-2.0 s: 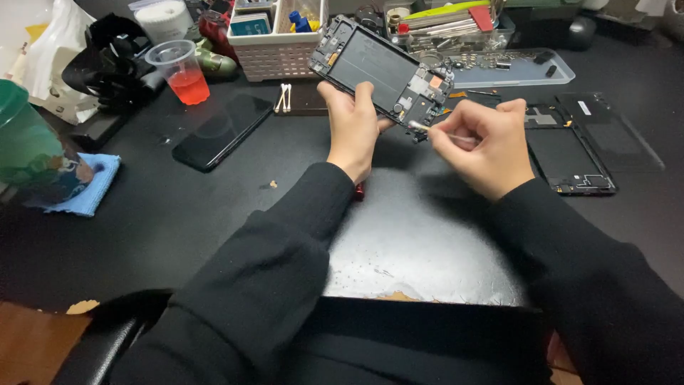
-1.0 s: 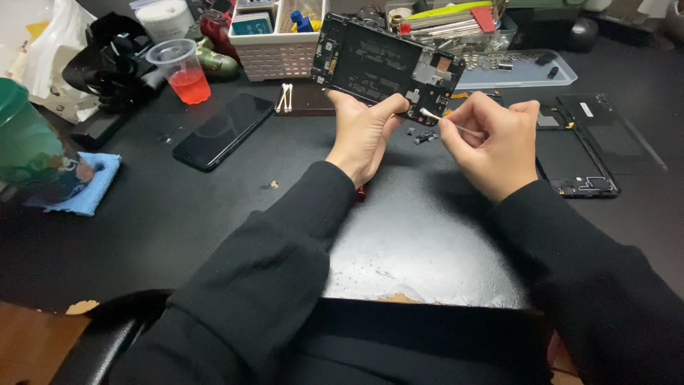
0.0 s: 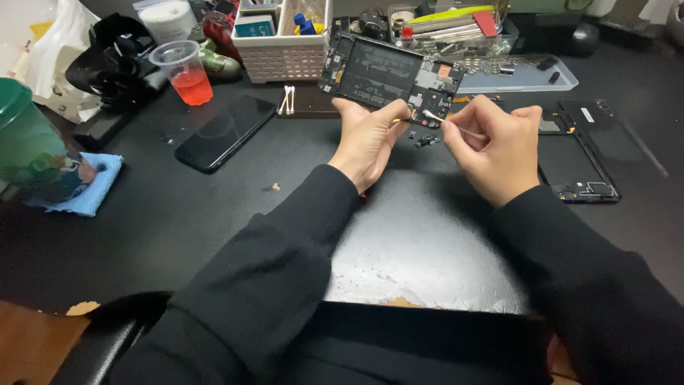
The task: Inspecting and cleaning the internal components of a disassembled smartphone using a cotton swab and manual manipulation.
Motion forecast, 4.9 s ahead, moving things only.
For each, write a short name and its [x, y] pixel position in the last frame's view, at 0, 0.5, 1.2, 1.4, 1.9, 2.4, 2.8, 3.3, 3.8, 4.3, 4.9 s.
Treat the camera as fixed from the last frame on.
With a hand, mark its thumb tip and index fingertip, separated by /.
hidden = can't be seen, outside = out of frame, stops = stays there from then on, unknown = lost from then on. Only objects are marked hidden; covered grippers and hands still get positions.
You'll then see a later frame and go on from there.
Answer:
black phone screen chassis: [390, 77] [390, 76] [386, 74] [388, 76] [395, 76] [399, 78] [406, 69] [406, 69] [396, 69] stops
white cotton swab: [453, 125] [457, 127] [463, 128] [459, 131] [471, 120] [496, 110] [492, 113] [494, 110] [493, 118] [485, 113] [477, 110]
left hand: [416, 115]/[358, 79] [413, 112]/[360, 78] [413, 109]/[354, 71] [417, 110]/[354, 71] [415, 107]/[336, 87] [418, 108]/[364, 71] [424, 113]/[372, 47] [423, 113]/[382, 48] [425, 103]/[371, 49] [419, 108]/[369, 46] [422, 108]/[378, 55]
right hand: [444, 124]/[452, 126] [446, 125]/[451, 129] [451, 123]/[451, 125] [447, 127]/[448, 126] [459, 114]/[468, 130] [487, 104]/[492, 115] [483, 103]/[486, 117] [484, 96]/[487, 116] [485, 101]/[489, 127] [469, 109]/[475, 118] [472, 116]/[469, 117]

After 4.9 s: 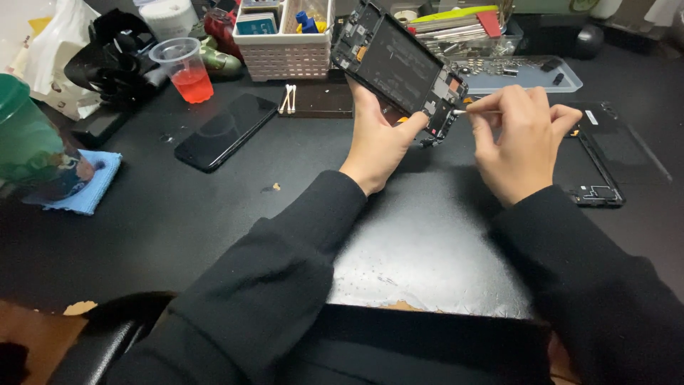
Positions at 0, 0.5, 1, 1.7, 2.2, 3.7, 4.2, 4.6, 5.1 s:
black phone screen chassis: [399, 70] [397, 69] [399, 68] [398, 71] [397, 78] [425, 114] [459, 128] [499, 143] [495, 164]
white cotton swab: [481, 112] [465, 112] [482, 111] [467, 108] [490, 111] [518, 82] [519, 108] [553, 96] [541, 100]
left hand: [426, 110]/[381, 55] [423, 111]/[381, 61] [428, 104]/[385, 60] [409, 89]/[391, 74] [402, 85]/[400, 76] [476, 142]/[405, 92] [496, 158]/[445, 103] [483, 158]/[470, 108] [462, 118]/[477, 91]
right hand: [476, 118]/[472, 119] [477, 103]/[487, 139] [472, 111]/[474, 115] [475, 102]/[483, 147] [471, 105]/[468, 112] [520, 85]/[528, 125] [479, 110]/[512, 118] [517, 98]/[536, 111] [515, 110]/[525, 113]

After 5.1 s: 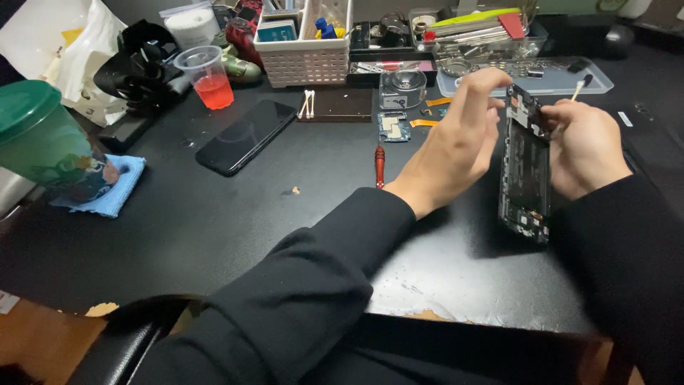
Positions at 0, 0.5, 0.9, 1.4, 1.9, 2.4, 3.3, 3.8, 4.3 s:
black phone screen chassis: [526, 166] [535, 179] [539, 181] [538, 182] [532, 179] [515, 165] [481, 127] [488, 137] [479, 142]
white cotton swab: [574, 98] [561, 119] [569, 120] [567, 112] [557, 98] [559, 88] [557, 77] [535, 104] [492, 116]
left hand: [492, 117]/[510, 87] [507, 131]/[529, 95] [504, 134]/[524, 91] [508, 137]/[528, 93] [495, 139]/[521, 98] [480, 135]/[504, 86] [462, 118]/[457, 111] [498, 146]/[465, 115] [487, 146]/[463, 113]
right hand: [546, 110]/[557, 113] [535, 116]/[552, 125] [541, 114]/[548, 121] [533, 120]/[547, 130] [528, 120]/[545, 126] [526, 102]/[541, 111] [565, 64]/[565, 101] [532, 95]/[538, 104] [486, 118]/[491, 119]

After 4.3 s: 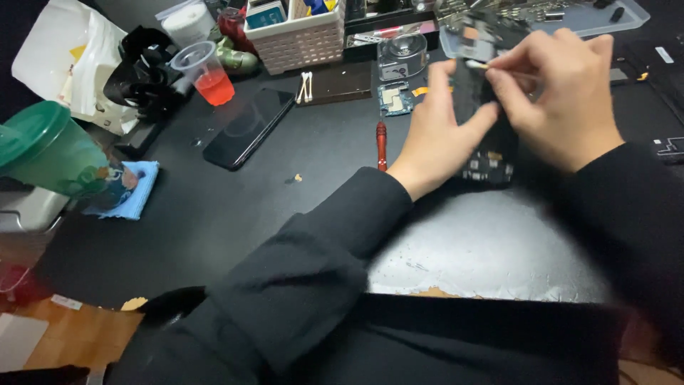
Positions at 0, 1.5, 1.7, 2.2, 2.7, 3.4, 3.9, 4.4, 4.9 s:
black phone screen chassis: [486, 102] [468, 49] [463, 38] [482, 70] [482, 68] [489, 71] [491, 75] [473, 97] [484, 134]
white cotton swab: [502, 71] [473, 111] [464, 106] [519, 44] [529, 47] [522, 15] [522, 19] outside [594, 34]
left hand: [494, 105]/[467, 72] [425, 53]/[446, 40] [423, 57]/[426, 24] [465, 67]/[478, 35] [444, 67]/[460, 40] [458, 66]/[466, 34] [464, 73]/[475, 39] [466, 90]/[459, 67] [494, 113]/[474, 94]
right hand: [495, 74]/[501, 75] [459, 115]/[471, 121] [452, 103]/[469, 112] [504, 31]/[526, 42] [515, 43]/[523, 56] [536, 5]/[536, 18] [520, 17]/[519, 32] outside [606, 34]/[609, 36]

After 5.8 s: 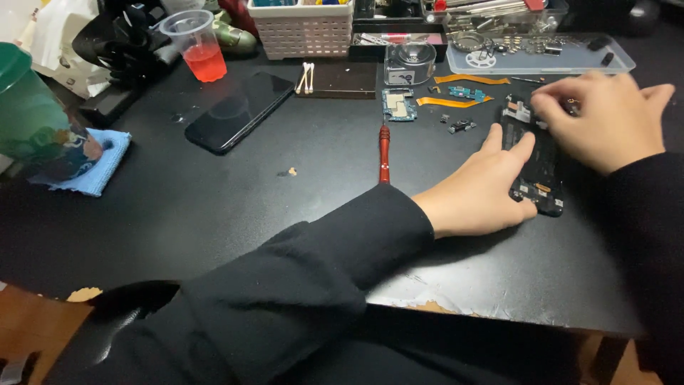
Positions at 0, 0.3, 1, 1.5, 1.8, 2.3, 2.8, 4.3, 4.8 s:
black phone screen chassis: [533, 156] [555, 168] stops
blue phone motherboard: [400, 105] [400, 105] [400, 105] [415, 96] [424, 90] [441, 80] [457, 89] stops
small phone camera module: [462, 126] [462, 126] [462, 126] [462, 126] [462, 123] [478, 111] [495, 98] [489, 90] [485, 93]
left hand: [532, 209]/[534, 153] [480, 137]/[483, 113] [386, 88]/[373, 101] [414, 101]/[395, 117] [391, 91]/[385, 103] [420, 50]/[403, 85] [441, 58]/[427, 89] [479, 106]/[478, 80] [482, 112]/[478, 80]
right hand: [535, 97]/[538, 101] [559, 106]/[546, 91] [504, 111]/[502, 115] [532, 96]/[523, 111] [455, 132]/[456, 124] [494, 81]/[490, 89] [500, 76]/[489, 84] [493, 88]/[494, 82] [489, 88]/[502, 79]

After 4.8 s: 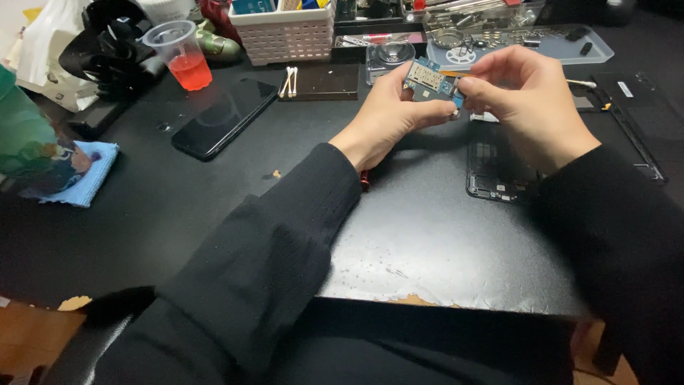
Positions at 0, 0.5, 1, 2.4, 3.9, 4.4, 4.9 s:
left hand: [455, 107]/[450, 76] [456, 108]/[449, 81] [455, 97]/[455, 91] [452, 93]/[441, 108] [448, 93]/[450, 87] [449, 97]/[446, 98] [448, 79]/[444, 86]
right hand: [462, 84]/[473, 74] [458, 85]/[457, 83] [459, 89]/[459, 89] [459, 87]/[458, 85] [455, 97]/[452, 84] [454, 99]/[444, 78] [450, 107]/[454, 108]

